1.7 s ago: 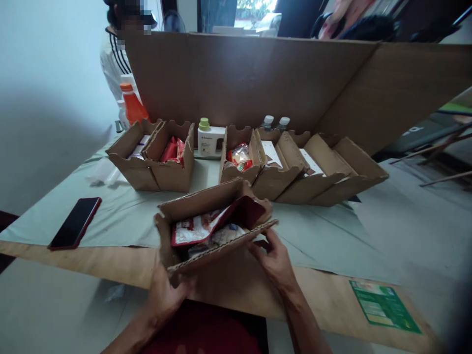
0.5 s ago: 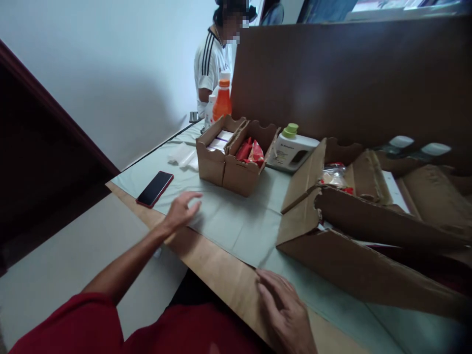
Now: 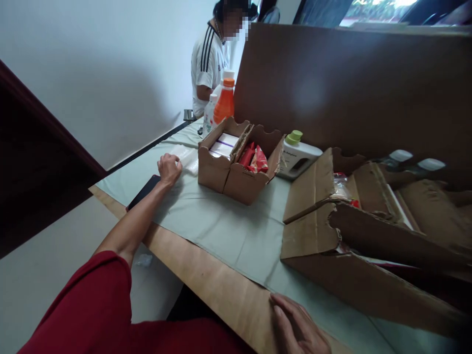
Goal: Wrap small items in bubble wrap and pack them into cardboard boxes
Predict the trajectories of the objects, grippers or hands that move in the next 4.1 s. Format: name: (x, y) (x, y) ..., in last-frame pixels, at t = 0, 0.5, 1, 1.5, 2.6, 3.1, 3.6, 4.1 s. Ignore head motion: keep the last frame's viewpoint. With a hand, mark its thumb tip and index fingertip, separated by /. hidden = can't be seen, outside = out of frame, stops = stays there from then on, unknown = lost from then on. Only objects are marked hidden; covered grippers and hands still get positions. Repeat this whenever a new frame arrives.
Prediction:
bubble wrap sheet: (185, 158) (220, 233) (275, 307) (281, 345) (276, 297) (281, 301) (254, 284) (253, 265)
left hand: (180, 162)/(181, 162) (217, 258)/(218, 262) (255, 291)/(237, 246) (278, 353)/(292, 332) (252, 278)/(257, 275) (240, 271)/(239, 271) (250, 240)/(261, 221) (234, 278)/(242, 258)
right hand: (278, 309)/(270, 297) (253, 279)/(249, 260) (303, 324)/(281, 287) outside/(301, 295) (298, 322)/(293, 303) (325, 315)/(320, 315) (260, 338)/(250, 312) (286, 330)/(280, 304)

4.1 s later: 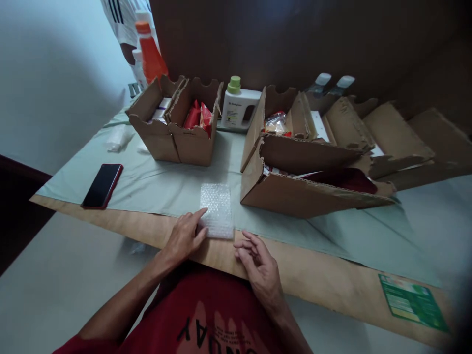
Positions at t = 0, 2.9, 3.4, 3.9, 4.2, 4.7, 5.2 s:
cardboard box with white and maroon pouches: (310, 180) (313, 181) (317, 182) (297, 187) (269, 221) (274, 219) (243, 199)
bubble wrap sheet: (216, 211) (335, 187) (319, 191) (309, 194) (278, 226) (278, 234) (235, 210)
left hand: (202, 226)/(207, 210) (268, 188)/(284, 191) (263, 196)/(288, 193) unknown
right hand: (241, 246)/(238, 231) (405, 183)/(367, 182) unknown

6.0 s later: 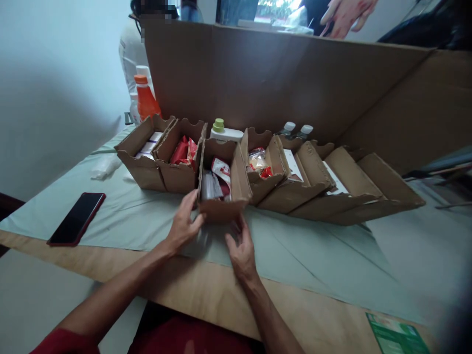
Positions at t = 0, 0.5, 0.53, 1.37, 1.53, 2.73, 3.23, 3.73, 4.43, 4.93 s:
cardboard box with white and maroon pouches: (223, 182) (214, 157) stops
cardboard box with red snack bags: (182, 156) (182, 156) (182, 156) (203, 235) (211, 238) (246, 208) stops
bubble wrap sheet: (210, 186) (209, 160) stops
bubble wrap sheet: (105, 167) (105, 167) (105, 167) (105, 167) (105, 167) (105, 167) (104, 159) (158, 240) (197, 263) (190, 270)
left hand: (201, 214)/(200, 194) (188, 235)/(190, 219) (186, 237)/(189, 222) (153, 250)/(142, 223) (167, 255)/(160, 227) (127, 201)/(133, 193) (104, 159)/(101, 161) (141, 236)/(152, 249) (169, 256)/(178, 247) (170, 249)/(174, 238)
right hand: (227, 235)/(235, 217) (225, 232)/(218, 224) (222, 227)/(215, 219) (263, 250)/(258, 238) (282, 284)/(280, 245) unknown

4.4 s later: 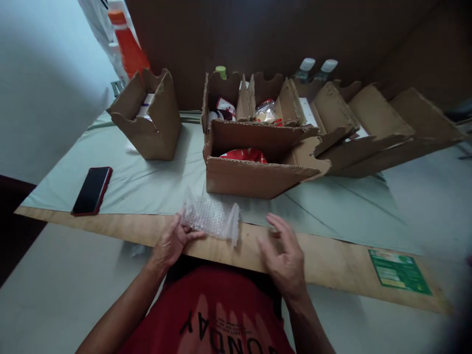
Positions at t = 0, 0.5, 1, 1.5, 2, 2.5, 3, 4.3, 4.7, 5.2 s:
bubble wrap sheet: (212, 218) (206, 226) (199, 233) (185, 217) (189, 200) (188, 205) (181, 201) (184, 218) (185, 229) (183, 218)
left hand: (185, 213)/(192, 207) (186, 210)/(187, 201) (178, 216)/(185, 212) (168, 182)/(174, 178) (181, 220)/(187, 210) (181, 236)/(190, 226) (168, 248)/(177, 227) (173, 228)/(173, 214) (174, 244)/(178, 228) (169, 227)/(165, 216)
right hand: (260, 234)/(262, 217) (232, 224)/(222, 213) (219, 236)/(210, 232) (211, 252)/(195, 248) (202, 222)/(191, 215) (182, 172)/(179, 169) (201, 240)/(189, 234) (196, 231)/(191, 220) (196, 237)/(188, 232) (199, 222)/(192, 217)

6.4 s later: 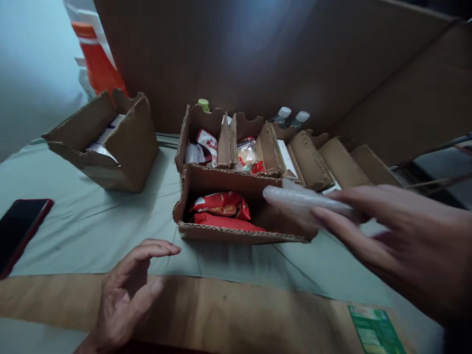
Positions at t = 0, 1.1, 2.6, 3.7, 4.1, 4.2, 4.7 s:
cardboard box with red snack bags: (240, 208) (240, 208) (265, 225) (267, 222) (270, 222) (271, 219) (274, 215)
bubble wrap sheet: (306, 203) (267, 216) (293, 233) (293, 225) (296, 224) (296, 224) (297, 220)
left hand: (162, 271)/(167, 253) (170, 252)/(147, 214) (221, 270)/(199, 223) (218, 269)/(199, 235) (220, 270)/(204, 232) (221, 268)/(205, 230) (219, 263)/(207, 224)

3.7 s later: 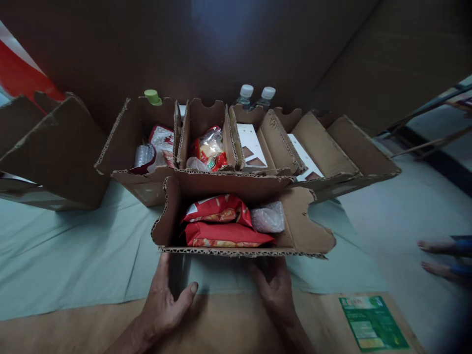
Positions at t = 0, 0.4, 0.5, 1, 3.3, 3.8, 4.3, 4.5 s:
cardboard box with red snack bags: (240, 218) (243, 218) (243, 215) (242, 212) (200, 246) (104, 275) (73, 270) (80, 242)
bubble wrap sheet: (268, 217) (270, 216) (270, 216) (267, 213) (238, 224) (136, 202) (94, 197) (92, 190)
left hand: (188, 279)/(167, 244) (189, 280)/(171, 240) (190, 278)/(170, 238) (186, 273)/(165, 233) (138, 324)/(128, 288) unknown
right hand: (250, 260)/(260, 238) (248, 257)/(256, 242) (248, 256)/(258, 239) (251, 256)/(263, 238) (228, 285)/(237, 256) (145, 246)/(156, 203) (123, 232)/(124, 195) (124, 235)/(120, 209)

